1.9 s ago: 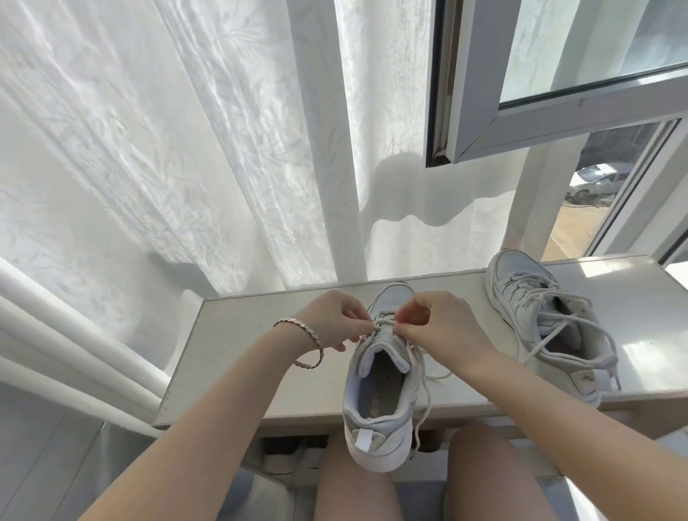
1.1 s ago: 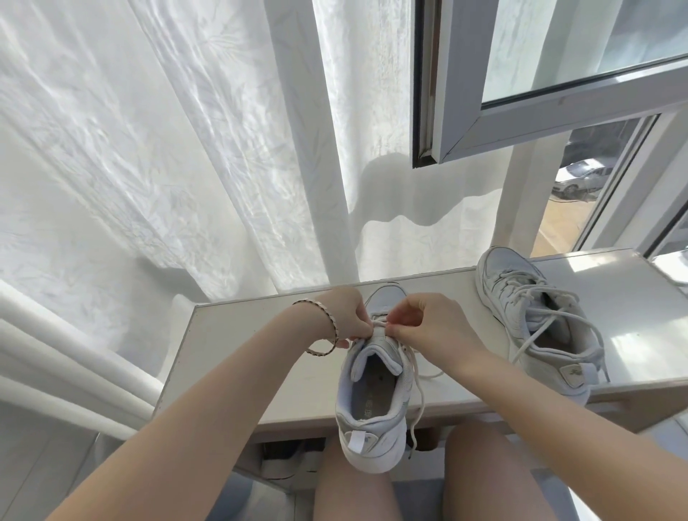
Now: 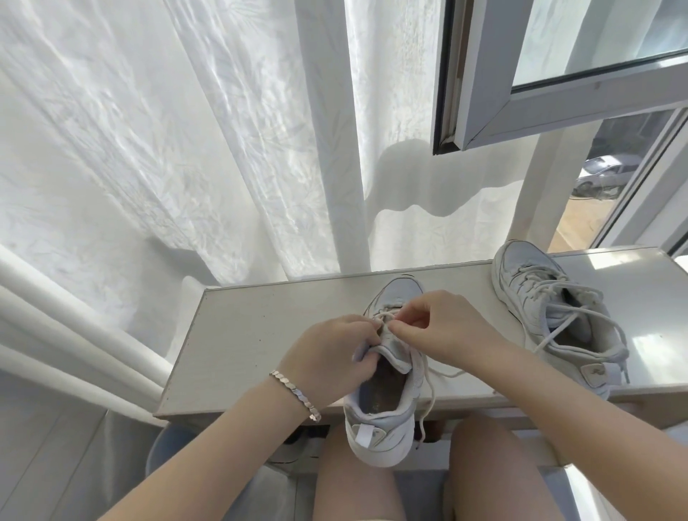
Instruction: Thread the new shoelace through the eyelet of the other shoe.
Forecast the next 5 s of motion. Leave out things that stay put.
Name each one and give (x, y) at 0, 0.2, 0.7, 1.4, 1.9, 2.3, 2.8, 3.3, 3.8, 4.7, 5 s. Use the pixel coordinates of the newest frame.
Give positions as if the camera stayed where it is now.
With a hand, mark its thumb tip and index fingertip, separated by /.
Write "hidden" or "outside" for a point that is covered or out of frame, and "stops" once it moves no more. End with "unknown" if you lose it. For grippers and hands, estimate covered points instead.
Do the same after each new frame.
white sneaker: (387, 372) (390, 375) (408, 383) (408, 385) (404, 379) (405, 380) (407, 380) (405, 378) (409, 373) (395, 383) (395, 383)
white shoelace: (388, 321) (398, 325) (392, 327) (390, 326) (371, 327) (398, 321) (398, 322) (364, 324) (385, 322) (351, 301) (367, 290)
left hand: (380, 344)/(381, 341) (374, 331)/(377, 337) (386, 333)/(387, 335) (383, 322)/(379, 328) (280, 337)/(285, 326) (396, 331)/(386, 332) (388, 324)/(377, 340) (289, 316)/(288, 322) (389, 326)/(383, 325) (326, 247)/(340, 243) (330, 246)/(342, 247)
right hand: (386, 322)/(387, 329) (390, 332)/(398, 335) (417, 349)/(400, 335) (409, 335)/(401, 326) (412, 330)/(416, 312) (412, 329)/(415, 319) (412, 327)/(415, 313) (418, 323)/(415, 310) (419, 314)/(410, 299) (352, 338)/(342, 355) (414, 315)/(405, 333)

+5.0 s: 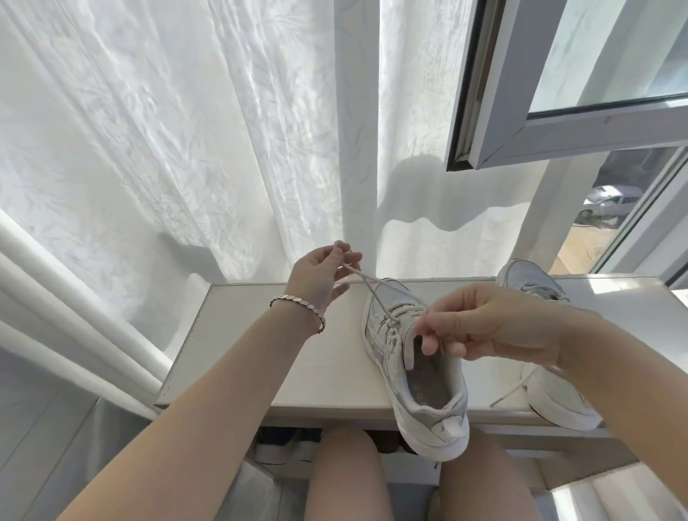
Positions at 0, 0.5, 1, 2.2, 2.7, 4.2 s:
white sneaker: (416, 367) (426, 362) (402, 362) (404, 336) (404, 337) (417, 356)
white shoelace: (378, 295) (400, 296) (388, 316) (389, 326) (389, 326) (392, 339)
left hand: (343, 250)/(354, 252) (426, 365)/(405, 315) (390, 350)/(394, 326) (398, 334)/(394, 327) (397, 337)/(394, 327) (393, 351)/(398, 334)
right hand: (425, 321)/(415, 339) (393, 294)/(387, 296) (388, 311)/(390, 309) (379, 317)/(393, 322) (383, 317)/(398, 324) (393, 332)/(388, 336)

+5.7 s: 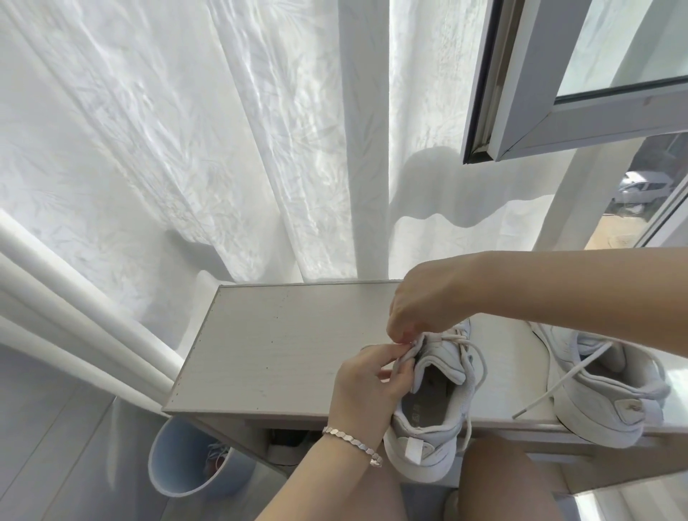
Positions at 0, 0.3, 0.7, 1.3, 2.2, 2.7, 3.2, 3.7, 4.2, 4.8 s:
white shoelace: (443, 337) (422, 330) (405, 342) (440, 331) (437, 370) (435, 330) (453, 320) (452, 314) (472, 289) (452, 314)
left hand: (409, 359)/(414, 342) (407, 358)/(412, 343) (406, 353)/(409, 341) (400, 350)/(403, 342) (401, 346)/(405, 342) (406, 337)/(420, 315) (412, 327)/(418, 329) (407, 293)/(417, 296) (469, 320)/(470, 300) (422, 340)/(444, 318)
right hand: (407, 316)/(404, 335) (404, 330)/(395, 339) (405, 334)/(408, 340) (480, 335)/(470, 332) (446, 444)/(484, 480) (455, 328)/(466, 359) (484, 292)/(491, 323) (460, 261)/(443, 279) (489, 238)/(471, 248) (479, 296)/(466, 305)

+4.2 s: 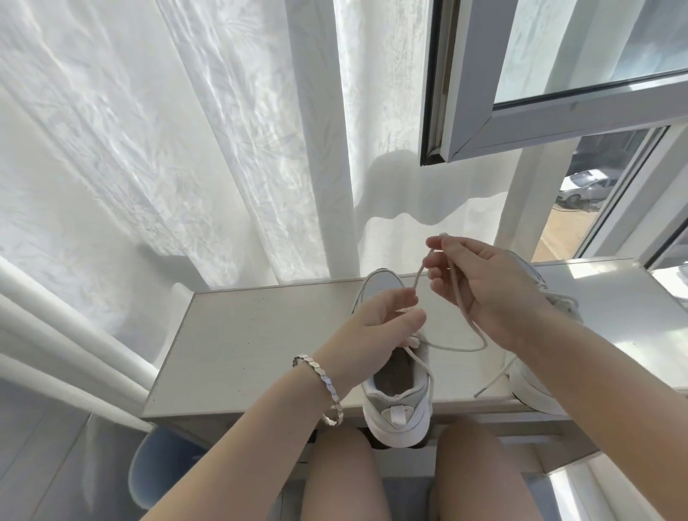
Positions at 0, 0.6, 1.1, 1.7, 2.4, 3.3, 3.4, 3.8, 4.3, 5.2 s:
white sneaker: (396, 367) (397, 359) (396, 355) (396, 355) (407, 357) (388, 320) (388, 320) (388, 320) (388, 320) (391, 349)
white shoelace: (425, 279) (412, 305) (437, 292) (428, 302) (439, 296) (440, 291) (442, 285) (445, 293) (437, 303) (405, 319)
left hand: (423, 308)/(426, 291) (384, 330)/(405, 309) (431, 287)/(433, 289) (421, 275)/(427, 275) (428, 322)/(399, 299) (475, 343)/(463, 320) (462, 343)/(466, 343) (452, 327)/(464, 339) (440, 313)/(441, 316) (413, 355)/(398, 341)
right hand: (437, 233)/(422, 242) (435, 287)/(424, 296) (417, 294)/(436, 261) (415, 314)/(432, 336) (465, 279)/(447, 281) (467, 251)/(466, 269) (477, 242)/(477, 259) (478, 253)/(472, 273) (439, 299)/(427, 311) (406, 320)/(404, 318)

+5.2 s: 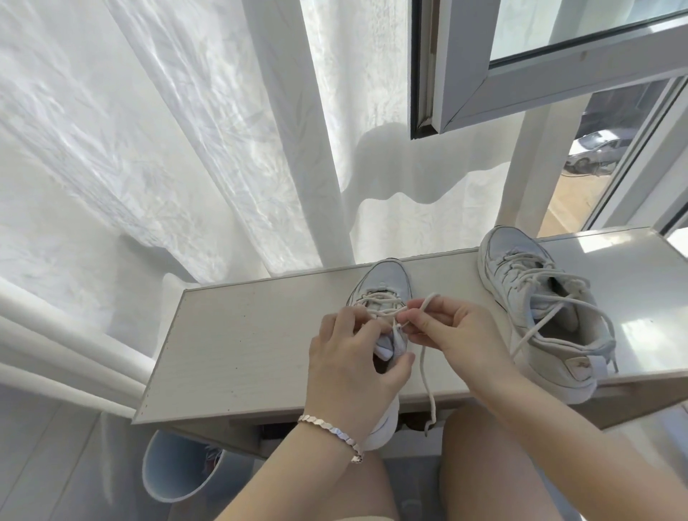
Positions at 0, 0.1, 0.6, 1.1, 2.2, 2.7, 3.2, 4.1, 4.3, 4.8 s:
white sneaker: (385, 346) (386, 345) (390, 344) (388, 346) (380, 348) (380, 348) (379, 350) (379, 328) (384, 357) (384, 357)
white shoelace: (400, 312) (400, 311) (399, 305) (398, 305) (393, 305) (392, 304) (402, 299) (409, 299) (405, 282) (414, 288)
left hand: (409, 350)/(394, 335) (410, 347)/(395, 332) (414, 342)/(404, 314) (417, 344)/(400, 317) (410, 352)/(398, 326) (410, 349)/(396, 323) (393, 326)/(396, 315) (384, 354)/(402, 371) (397, 337)/(415, 352) (373, 327)/(383, 365)
right hand: (401, 312)/(399, 310) (401, 309)/(401, 310) (402, 303)/(402, 299) (402, 303)/(400, 303) (400, 303)/(395, 302) (392, 303)/(390, 298) (411, 302)/(412, 299) (418, 279)/(426, 314) (419, 256)/(410, 286) (439, 225)/(426, 234)

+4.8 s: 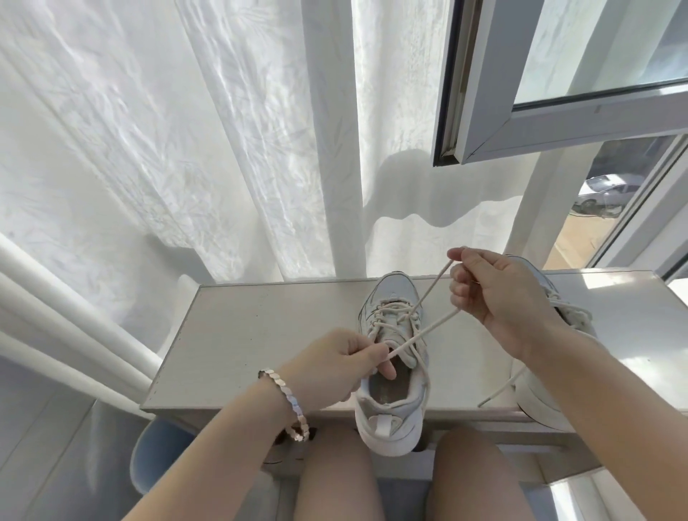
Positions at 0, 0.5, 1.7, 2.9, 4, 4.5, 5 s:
white sneaker: (391, 363) (391, 363) (407, 355) (407, 355) (401, 352) stops
white shoelace: (428, 303) (430, 300) (419, 313) (419, 317) (406, 314) (400, 311) (462, 312)
left hand: (386, 335)/(394, 372) (428, 239)/(443, 250) (445, 354)/(420, 324) (447, 355)/(420, 322) (433, 358)/(421, 330) (435, 358)/(420, 332) (438, 349)/(421, 322)
right hand: (455, 247)/(443, 254) (420, 310)/(414, 322) (416, 305)/(420, 306) (410, 317)/(413, 315) (416, 333)/(407, 330) (415, 319)/(410, 330) (674, 236)/(632, 253)

